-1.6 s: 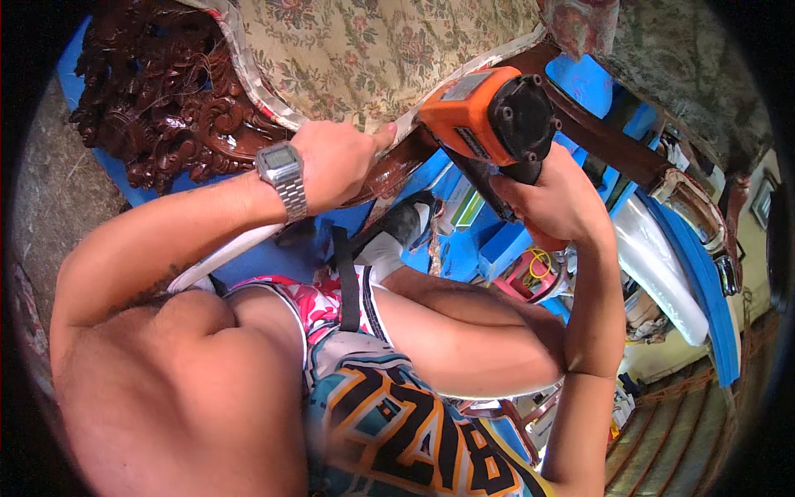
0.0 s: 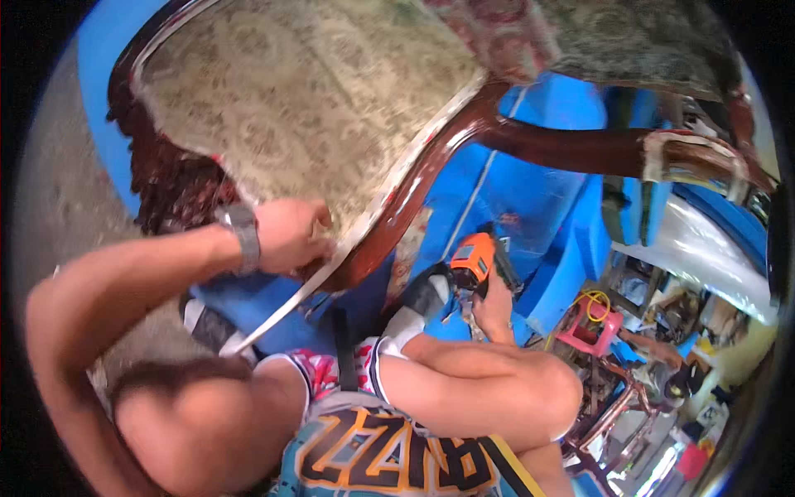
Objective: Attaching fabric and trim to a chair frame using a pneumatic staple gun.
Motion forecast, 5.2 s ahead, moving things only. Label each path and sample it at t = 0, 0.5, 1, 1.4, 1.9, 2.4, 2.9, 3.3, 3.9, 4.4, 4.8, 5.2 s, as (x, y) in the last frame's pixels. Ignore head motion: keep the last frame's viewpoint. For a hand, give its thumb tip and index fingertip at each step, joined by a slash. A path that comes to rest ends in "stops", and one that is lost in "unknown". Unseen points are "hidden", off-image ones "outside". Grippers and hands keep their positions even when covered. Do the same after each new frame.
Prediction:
orange pneumatic staple gun: (478, 263) (449, 276) (443, 277) (443, 277) (443, 277) (443, 277) (443, 277) (443, 277) (424, 273) (424, 273) (347, 269) (332, 274)
long white trim strip: (286, 308) (303, 330) (275, 314) (299, 326) (291, 320) (286, 320) hidden hidden hidden hidden hidden hidden
left hand: (343, 243)/(336, 218) (367, 253)/(350, 230) (354, 245)/(346, 251) (366, 238)/(355, 248) (368, 228)/(357, 228) (367, 229)/(359, 225) (373, 279)/(373, 270) (319, 246)/(361, 221) (271, 233)/(298, 221) (238, 234)/(257, 224) stops
right hand: (480, 303)/(496, 268) (451, 308)/(468, 269) (431, 237)/(421, 221) (375, 230)/(372, 220) (375, 213)/(371, 205) (383, 212)/(373, 208) (385, 201)/(381, 198) (441, 269)/(450, 236) (419, 302)/(440, 270) (419, 328)/(428, 320) (357, 316)/(357, 295) (346, 319)/(349, 304)

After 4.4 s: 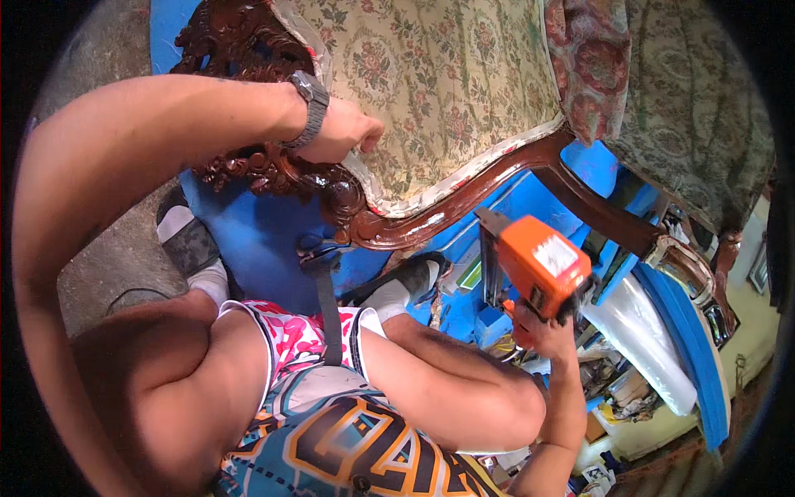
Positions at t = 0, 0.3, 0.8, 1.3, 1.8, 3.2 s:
orange pneumatic staple gun: (534, 263) (478, 238) (464, 238) (470, 235) (547, 285) (657, 299)
left hand: (336, 144)/(361, 143) (334, 143)/(359, 143) (333, 144)/(362, 141) (349, 159)/(364, 150) (459, 215)/(456, 193) (514, 218)/(515, 193)
right hand: (512, 309)/(518, 303) (472, 285)/(471, 265) (463, 286)/(467, 272) (470, 280)/(473, 265) (526, 309)/(532, 301) (685, 429)/(689, 423)

